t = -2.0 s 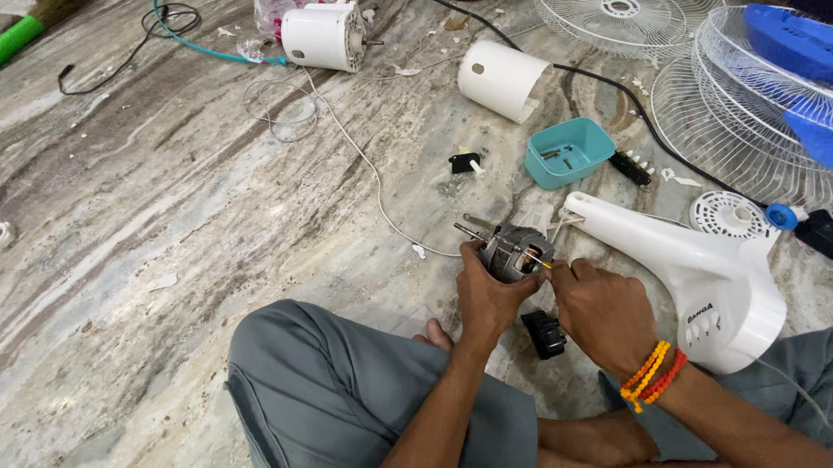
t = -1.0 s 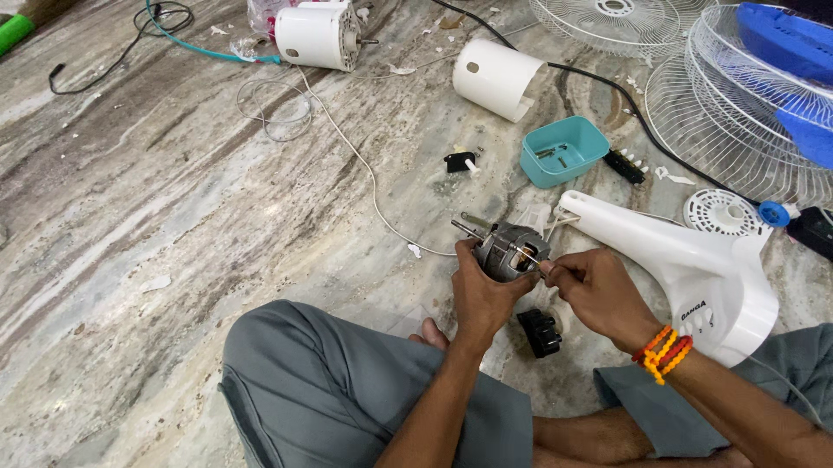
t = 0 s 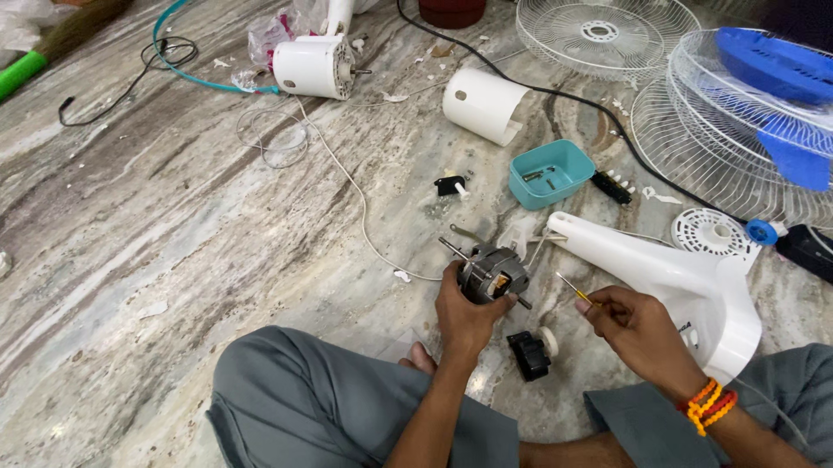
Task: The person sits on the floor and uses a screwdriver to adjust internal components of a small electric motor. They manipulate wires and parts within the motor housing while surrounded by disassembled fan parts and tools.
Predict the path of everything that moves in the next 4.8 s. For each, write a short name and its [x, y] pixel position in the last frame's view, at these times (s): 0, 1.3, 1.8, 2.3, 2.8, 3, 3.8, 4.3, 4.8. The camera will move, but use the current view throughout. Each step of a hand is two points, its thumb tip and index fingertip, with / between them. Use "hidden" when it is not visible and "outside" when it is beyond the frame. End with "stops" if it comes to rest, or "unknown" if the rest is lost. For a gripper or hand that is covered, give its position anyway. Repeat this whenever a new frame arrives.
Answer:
grey metal fan motor: [493, 276] [477, 260] [472, 256] [470, 259] [473, 252] [475, 249] [481, 259] stops
yellow-handled screwdriver: [582, 296] [555, 296] stops
small metal screw: hidden hidden hidden hidden hidden [542, 138] [492, 217] hidden hidden
left hand: [515, 296]/[466, 262] [501, 258]/[457, 236] [463, 233]/[453, 243] [463, 232]/[453, 250] [464, 232]/[455, 238] [465, 224]/[457, 235] [475, 244]/[469, 247] stops
right hand: [581, 307]/[582, 308] [554, 298]/[564, 296] [558, 253]/[566, 257] [552, 183]/[552, 177] [545, 174]/[547, 169] [546, 145]/[549, 140] [495, 218]/[496, 211] [501, 228]/[497, 218] [493, 229]/[496, 223]

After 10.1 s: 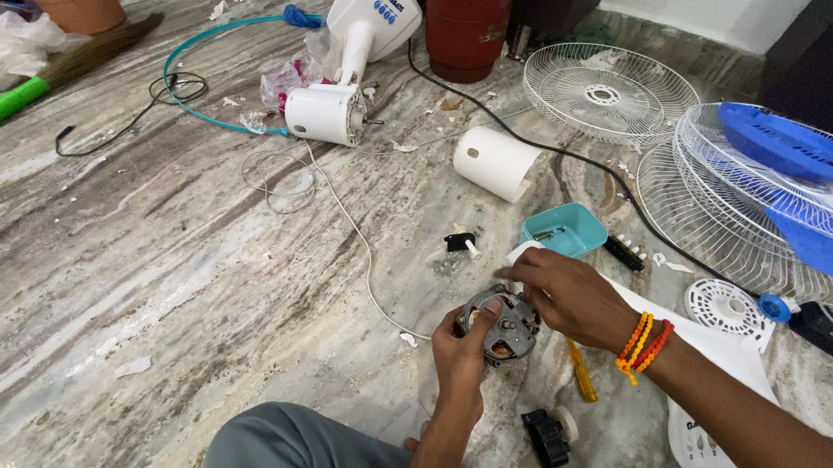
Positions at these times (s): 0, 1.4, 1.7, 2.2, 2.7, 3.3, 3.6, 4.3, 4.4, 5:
right hand: [528, 293]/[509, 278] [509, 292]/[511, 285] [509, 291]/[512, 289] [505, 289]/[515, 285] [508, 294]/[518, 290] [506, 293]/[516, 290] [501, 289]/[514, 286] [507, 292]/[518, 288] [506, 292]/[518, 289] [502, 288]/[518, 287]

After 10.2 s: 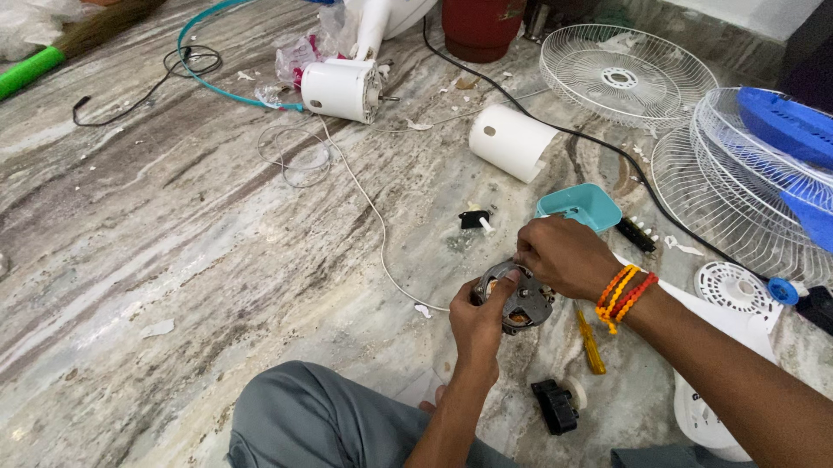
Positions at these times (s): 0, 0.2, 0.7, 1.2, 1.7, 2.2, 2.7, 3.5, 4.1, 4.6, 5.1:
grey metal fan motor: [514, 296] [514, 297] [514, 296] [515, 297] [514, 298] [515, 297] [514, 297] [514, 298] [526, 302] [526, 310] [521, 311]
yellow-handled screwdriver: [587, 337] [587, 337] [587, 337] [587, 337] [587, 337] [587, 337] [587, 337] [587, 337] [586, 335] [604, 307] [586, 311]
left hand: [513, 277]/[503, 284] [511, 276]/[503, 281] [512, 275]/[503, 283] [512, 276]/[502, 283] [513, 276]/[504, 281] [513, 277]/[502, 282] [513, 277]/[503, 281] [513, 276]/[504, 282] [527, 285]/[498, 285] [547, 313]/[504, 286] [548, 318]/[498, 288]
right hand: [517, 260]/[530, 260] [515, 255]/[532, 262] [520, 258]/[535, 261] [518, 259]/[530, 261] [517, 260]/[532, 262] [519, 261]/[533, 263] [518, 258]/[535, 262] [519, 254]/[535, 259] [585, 343]/[600, 346] [602, 320]/[603, 306] [582, 323]/[588, 319]

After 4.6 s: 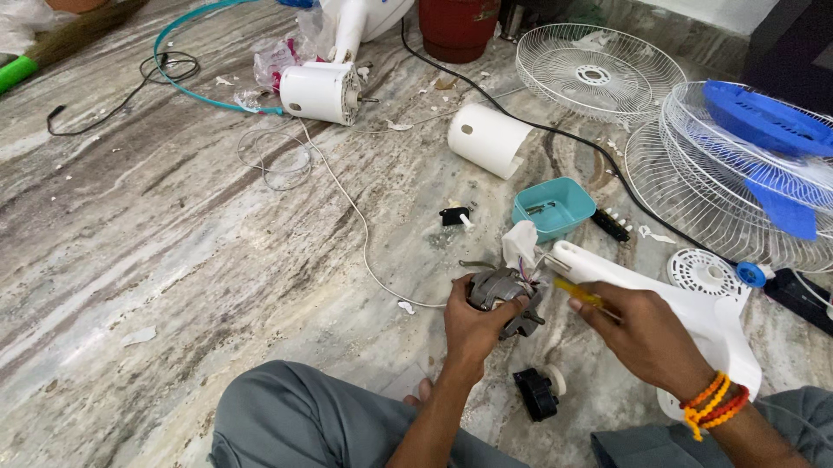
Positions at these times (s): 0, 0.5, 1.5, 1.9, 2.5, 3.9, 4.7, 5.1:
yellow-handled screwdriver: [578, 294] [561, 298] [560, 292] [561, 293] [561, 294] [550, 297] stops
right hand: [577, 306]/[578, 293] [557, 310]/[564, 306] [557, 304]/[561, 292] [555, 305]/[562, 291] [554, 306]/[559, 291] [550, 301]/[567, 312] [556, 305]/[561, 312] [554, 311]/[569, 310]

